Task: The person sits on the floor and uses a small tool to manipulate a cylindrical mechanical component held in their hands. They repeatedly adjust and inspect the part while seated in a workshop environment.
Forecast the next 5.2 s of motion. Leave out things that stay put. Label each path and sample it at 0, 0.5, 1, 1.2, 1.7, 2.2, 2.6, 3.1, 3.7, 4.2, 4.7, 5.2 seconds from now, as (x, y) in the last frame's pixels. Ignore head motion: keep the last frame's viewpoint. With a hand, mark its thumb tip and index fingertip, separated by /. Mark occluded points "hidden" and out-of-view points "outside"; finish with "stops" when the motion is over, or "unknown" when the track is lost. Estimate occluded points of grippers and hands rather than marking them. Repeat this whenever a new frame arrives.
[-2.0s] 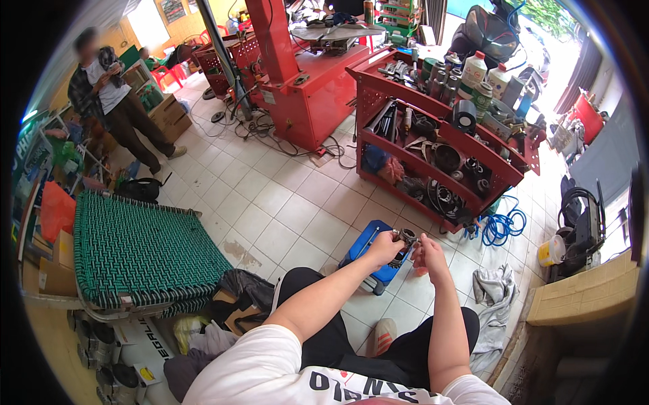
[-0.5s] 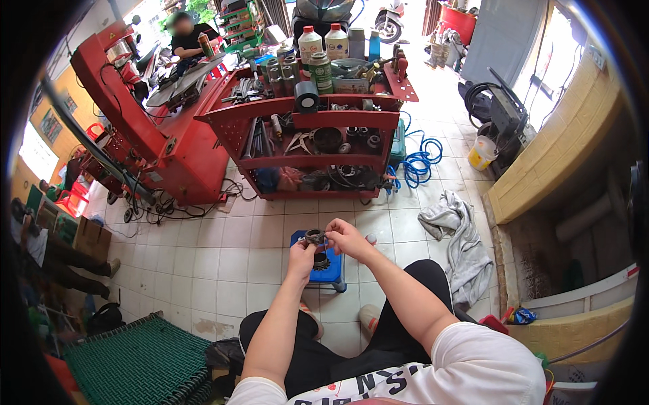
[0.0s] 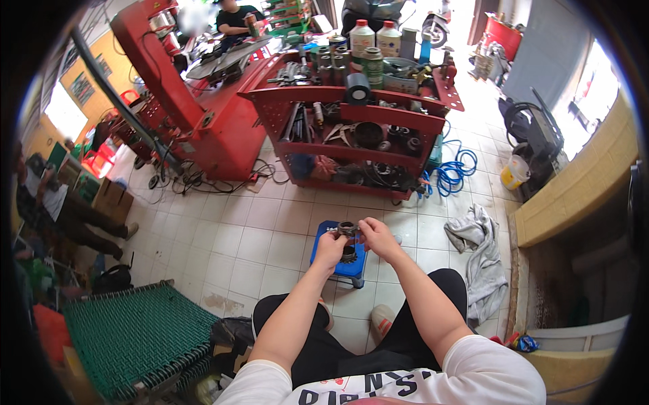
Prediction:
cylindrical metal clamp component: (346, 230) (347, 229) (345, 228) (343, 227) (344, 227) (342, 226) (342, 225) (354, 237) (359, 247) (360, 249) (356, 250) (349, 242)
small silver bolt: (359, 229) (362, 226) (360, 226) (358, 225) (360, 226) (362, 223) (363, 218) (364, 225) (364, 233) (364, 235) (365, 211) (352, 222)
left hand: (350, 232)/(355, 230) (351, 231)/(355, 229) (347, 230)/(352, 229) (347, 228)/(352, 227) (348, 228)/(351, 227) (346, 227)/(351, 226) (347, 227)/(351, 227) (356, 242)/(359, 242) (362, 253)/(359, 256) (362, 252)/(363, 259) (351, 236)/(354, 240) (346, 231)/(351, 233)
right hand: (360, 225)/(360, 228) (361, 224)/(360, 228) (364, 219)/(363, 232) (363, 218)/(361, 225) (364, 219)/(362, 229) (362, 225)/(363, 223) (367, 219)/(367, 217) (368, 223)/(367, 225) (365, 231)/(365, 234) (367, 231)/(366, 234) (367, 216)/(366, 213) (353, 238)/(353, 230)

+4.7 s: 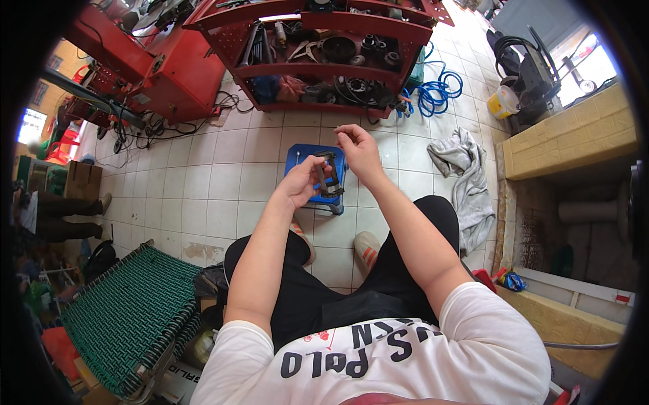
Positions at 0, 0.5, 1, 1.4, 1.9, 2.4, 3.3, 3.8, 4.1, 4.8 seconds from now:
cylindrical metal clamp component: (329, 175) (320, 167) (317, 169) (317, 172) (319, 186) (313, 188) (319, 187) stops
small silver bolt: (337, 130) (321, 143) (337, 129) (335, 130) (336, 131) (329, 132) (328, 140) (325, 142) (323, 141) (319, 145)
left hand: (322, 160)/(326, 164) (316, 154)/(321, 156) (314, 152)/(323, 159) (323, 166)/(324, 179) (314, 186)/(316, 191) (314, 182)/(316, 186) (319, 151)/(318, 145) (320, 151)/(325, 154) (314, 150)/(320, 154) (306, 141)/(313, 141)
right hand: (339, 135)/(337, 132) (324, 162)/(323, 153) (334, 137)/(335, 137) (333, 137)/(334, 139) (324, 138)/(326, 140) (328, 135)/(329, 138) (327, 143)/(329, 144) (324, 156)/(326, 150) (323, 154)/(325, 150) (327, 147)/(329, 142)

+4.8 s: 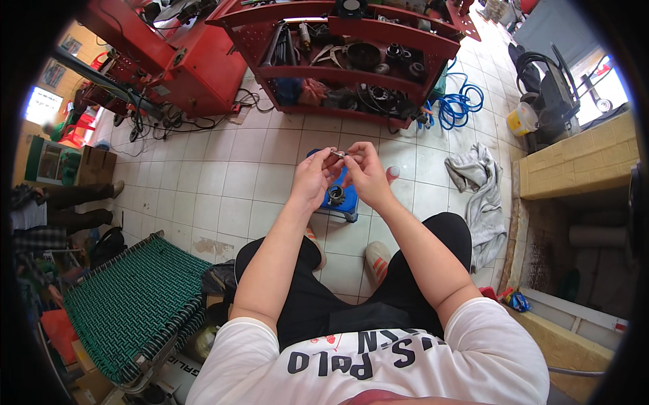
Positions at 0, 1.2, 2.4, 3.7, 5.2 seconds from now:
right hand: (347, 157)/(349, 152) (336, 167)/(345, 162) (338, 164)/(334, 173) (343, 161)/(335, 171) (347, 158)/(341, 165)

